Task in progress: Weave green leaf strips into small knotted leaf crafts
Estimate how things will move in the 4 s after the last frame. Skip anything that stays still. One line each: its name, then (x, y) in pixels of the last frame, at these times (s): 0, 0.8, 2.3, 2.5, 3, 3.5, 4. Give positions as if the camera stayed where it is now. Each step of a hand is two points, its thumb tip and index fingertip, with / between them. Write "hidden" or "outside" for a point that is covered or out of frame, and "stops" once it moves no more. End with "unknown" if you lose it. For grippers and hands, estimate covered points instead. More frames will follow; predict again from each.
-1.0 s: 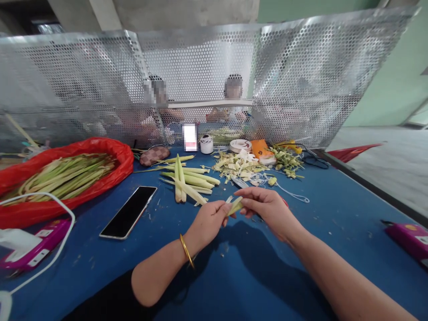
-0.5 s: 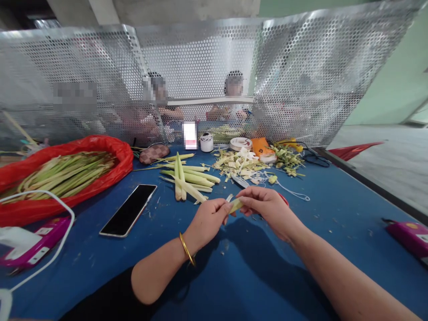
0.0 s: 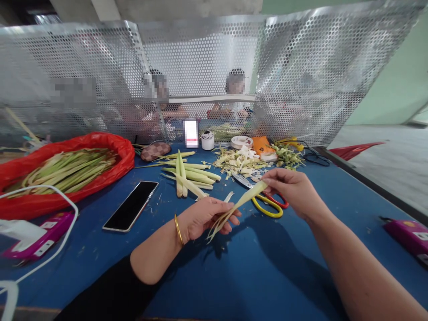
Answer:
bunch of pale green leaf strips: (241, 202) (245, 181) (219, 186) (216, 188) (189, 211) (192, 217) (204, 217)
single pale green leaf strip: (228, 198) (228, 198) (228, 198) (228, 198) (228, 198) (216, 214) (231, 193)
left hand: (237, 204)/(239, 216) (232, 189)/(244, 206) (196, 166)/(200, 169) (195, 166)/(198, 173) (190, 167)/(191, 170) (200, 174)/(202, 177) (206, 177)/(211, 181)
right hand: (261, 181)/(262, 181) (267, 180)/(261, 179) (249, 200)/(242, 198) (246, 203)/(238, 202) (228, 206)/(221, 206) (229, 203)/(225, 205) (233, 194)/(235, 200)

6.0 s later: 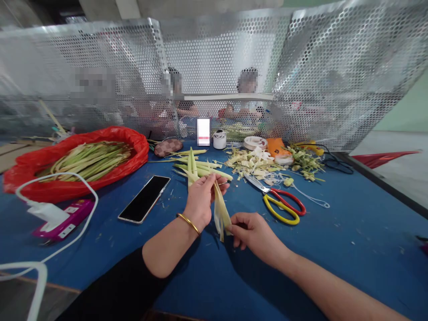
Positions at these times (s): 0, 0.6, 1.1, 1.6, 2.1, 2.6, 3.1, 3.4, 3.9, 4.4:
bunch of pale green leaf strips: (220, 209) (222, 208) (233, 208) (231, 208) (230, 210) (230, 209) (229, 207) (230, 208) (232, 203) (228, 205)
left hand: (216, 174)/(220, 177) (222, 172)/(226, 173) (232, 174)/(237, 177) (228, 176)/(234, 179) (228, 176)/(232, 176) (226, 176)/(230, 175) (226, 172)/(227, 172) (226, 173)/(226, 172) (226, 173)/(226, 172) (225, 170)/(223, 168)
right hand: (225, 227)/(227, 235) (232, 215)/(229, 214) (230, 223)/(222, 232) (227, 225)/(222, 233) (227, 225)/(221, 237) (228, 226)/(225, 238) (228, 226)/(224, 236) (232, 231)/(226, 232) (230, 218)/(232, 235) (223, 234)/(227, 256)

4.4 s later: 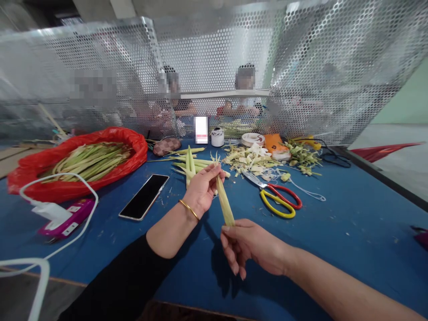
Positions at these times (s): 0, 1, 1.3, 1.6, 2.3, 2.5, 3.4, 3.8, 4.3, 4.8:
bunch of pale green leaf strips: (224, 201) (234, 230) (235, 227) (231, 222) (230, 216) (229, 221) (205, 206) (217, 210) (235, 206) (248, 200)
long white string: (304, 191) (304, 191) (304, 191) (304, 191) (304, 191) (304, 191) (296, 182) (313, 193) (286, 173) (280, 180)
left hand: (221, 166)/(219, 165) (262, 198)/(252, 184) (255, 192)/(252, 189) (257, 193)/(255, 201) (251, 194)/(251, 200) (253, 197)/(251, 203) (220, 171)/(221, 173) (235, 178)/(236, 182) (254, 175)/(253, 177) (260, 173)/(264, 175)
right hand: (218, 228)/(223, 249) (250, 192)/(249, 201) (252, 189)/(252, 197) (253, 189)/(252, 196) (264, 178)/(256, 185) (251, 187)/(255, 196) (299, 178)/(296, 181) (275, 178)/(276, 181) (282, 166)/(280, 164) (281, 188)/(277, 187)

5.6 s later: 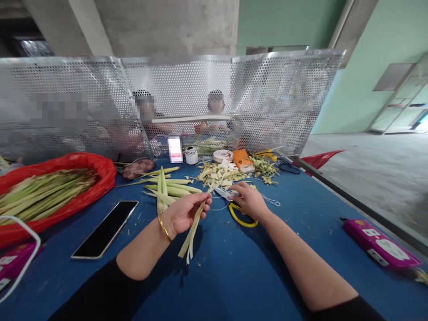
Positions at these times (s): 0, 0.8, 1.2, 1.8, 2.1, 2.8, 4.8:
bunch of pale green leaf strips: (193, 228) (159, 212) (153, 210) (150, 209) (144, 205) (136, 199) (144, 199)
long white string: (257, 198) (257, 190) (253, 190) (258, 198) (250, 190) hidden (261, 192)
left hand: (209, 194)/(210, 197) (166, 183)/(166, 182) (159, 182)/(158, 182) (156, 182)/(157, 181) (147, 178)/(147, 178) (138, 177)/(137, 175) (149, 174)/(149, 172)
right hand: (232, 196)/(229, 193) (262, 180)/(261, 185) (256, 184)/(256, 187) (240, 190)/(240, 187) (249, 181)/(250, 178) unknown

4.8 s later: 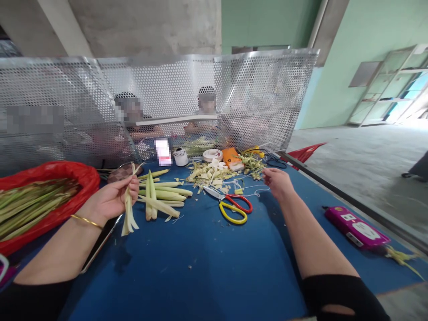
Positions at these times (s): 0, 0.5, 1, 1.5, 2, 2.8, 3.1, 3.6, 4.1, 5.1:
bunch of pale green leaf strips: (128, 207) (141, 179) (143, 178) (147, 178) (177, 299) (138, 315) (137, 320) (139, 320) (137, 320) (165, 266)
scissors with red and yellow handles: (228, 202) (228, 202) (228, 202) (228, 202) (228, 202) (223, 206) (248, 238) (205, 272) (181, 283) (242, 242)
long white string: (251, 189) (246, 187) (246, 185) (250, 184) (241, 193) (225, 193) (220, 196) (219, 196) (219, 195) (230, 192)
left hand: (133, 179)/(133, 178) (141, 154)/(147, 154) unknown
right hand: (260, 167)/(261, 166) (319, 158)/(314, 157) (321, 153)/(322, 155) (284, 153)/(285, 157) (210, 268)/(208, 281) (240, 216)/(230, 198) (258, 250)/(250, 230) (216, 254)/(226, 268) (195, 261)/(209, 264) (251, 244)/(245, 224)

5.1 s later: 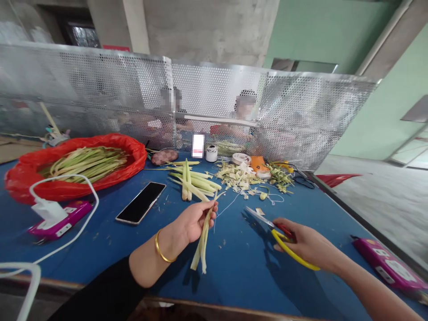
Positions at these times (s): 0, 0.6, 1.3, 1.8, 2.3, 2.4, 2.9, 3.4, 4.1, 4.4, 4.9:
bunch of pale green leaf strips: (204, 235) (205, 231) (205, 231) (207, 220) (208, 218) (208, 218) (213, 214) (218, 215) (207, 210) stops
long white string: (262, 193) (263, 194) (305, 192) (305, 216) stops
left hand: (216, 202)/(216, 205) (217, 201)/(217, 203) (217, 200)/(218, 203) (227, 194)/(227, 200) (227, 200)/(225, 206) (227, 200)/(225, 206) (227, 207)/(227, 213) (231, 207)/(232, 213) (223, 195)/(224, 200) (223, 197)/(224, 200) (223, 205)/(224, 210)
right hand: (276, 243)/(271, 226) (239, 189)/(240, 185) (371, 176)/(366, 173) (236, 201)/(232, 199) (232, 202)/(232, 209) (235, 200)/(234, 206) (245, 200)/(238, 203) (234, 204)/(236, 209) (235, 206)/(231, 213) (234, 206)/(231, 213) (238, 206)/(232, 215)

